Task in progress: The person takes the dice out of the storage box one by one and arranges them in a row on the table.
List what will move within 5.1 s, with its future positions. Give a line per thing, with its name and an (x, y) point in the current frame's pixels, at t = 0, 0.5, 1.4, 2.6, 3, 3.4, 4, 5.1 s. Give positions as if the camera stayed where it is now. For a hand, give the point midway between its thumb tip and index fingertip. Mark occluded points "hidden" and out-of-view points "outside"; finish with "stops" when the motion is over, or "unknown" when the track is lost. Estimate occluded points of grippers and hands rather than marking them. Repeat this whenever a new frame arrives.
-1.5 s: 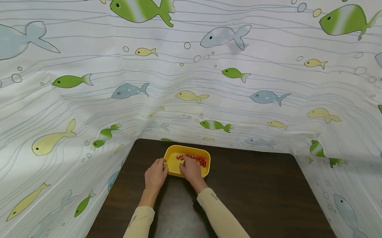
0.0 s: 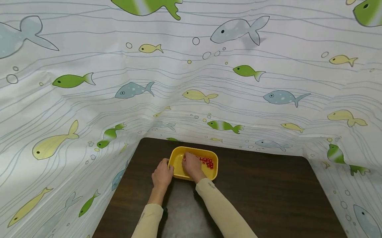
red die with white pips: (184, 159) (184, 161) (197, 159) (225, 158) (223, 163) (222, 165) (221, 167) (220, 168)
right hand: (180, 161) (180, 163) (192, 161) (220, 160) (218, 166) (218, 167) (217, 168) (222, 165)

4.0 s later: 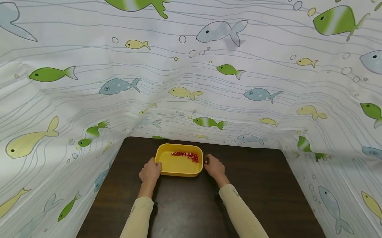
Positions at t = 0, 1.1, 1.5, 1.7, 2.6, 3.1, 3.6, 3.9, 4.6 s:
right hand: (202, 163) (207, 161) (201, 154) (196, 154) (173, 158) (168, 157) (168, 158) (166, 160) (165, 164)

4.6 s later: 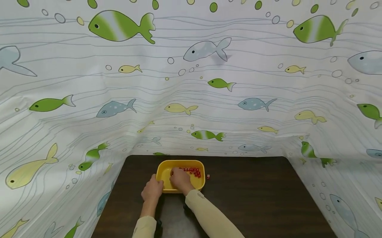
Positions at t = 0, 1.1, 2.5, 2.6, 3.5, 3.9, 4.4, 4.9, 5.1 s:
red die with white pips: (172, 173) (191, 165) (214, 173) (213, 174) stops
right hand: (167, 179) (185, 168) (209, 176) (208, 177) (208, 176) (209, 170) (201, 165) (190, 168) (185, 170)

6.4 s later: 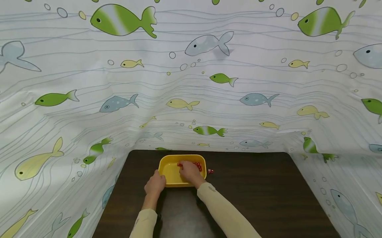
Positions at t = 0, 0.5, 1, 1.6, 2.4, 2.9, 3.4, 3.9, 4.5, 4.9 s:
red die with white pips: (181, 165) (179, 165) (177, 167) (176, 169) (180, 168) (187, 164) (198, 157) (214, 160) (219, 166) (217, 170)
right hand: (176, 169) (173, 169) (173, 171) (172, 175) (174, 172) (181, 168) (192, 160) (207, 161) (214, 168) (212, 172)

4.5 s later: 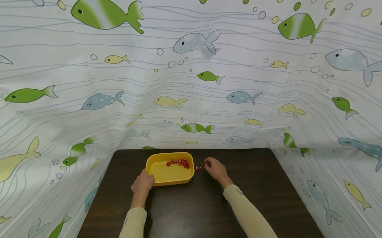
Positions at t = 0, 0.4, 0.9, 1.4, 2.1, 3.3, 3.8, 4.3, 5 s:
right hand: (202, 166) (200, 170) (198, 170) (201, 165) (187, 156) (166, 164) (165, 167) (165, 169) (161, 172)

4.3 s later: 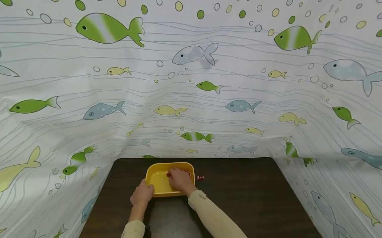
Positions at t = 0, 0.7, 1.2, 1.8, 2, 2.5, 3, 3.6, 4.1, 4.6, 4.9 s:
red die with white pips: (168, 175) (167, 177) (166, 177) (170, 174) (173, 172) (183, 167) (192, 166) (204, 165) (210, 172) (208, 177) (207, 177)
right hand: (165, 178) (161, 180) (160, 180) (165, 178) (167, 176) (177, 169) (186, 168) (198, 166) (205, 173) (204, 177) (203, 178)

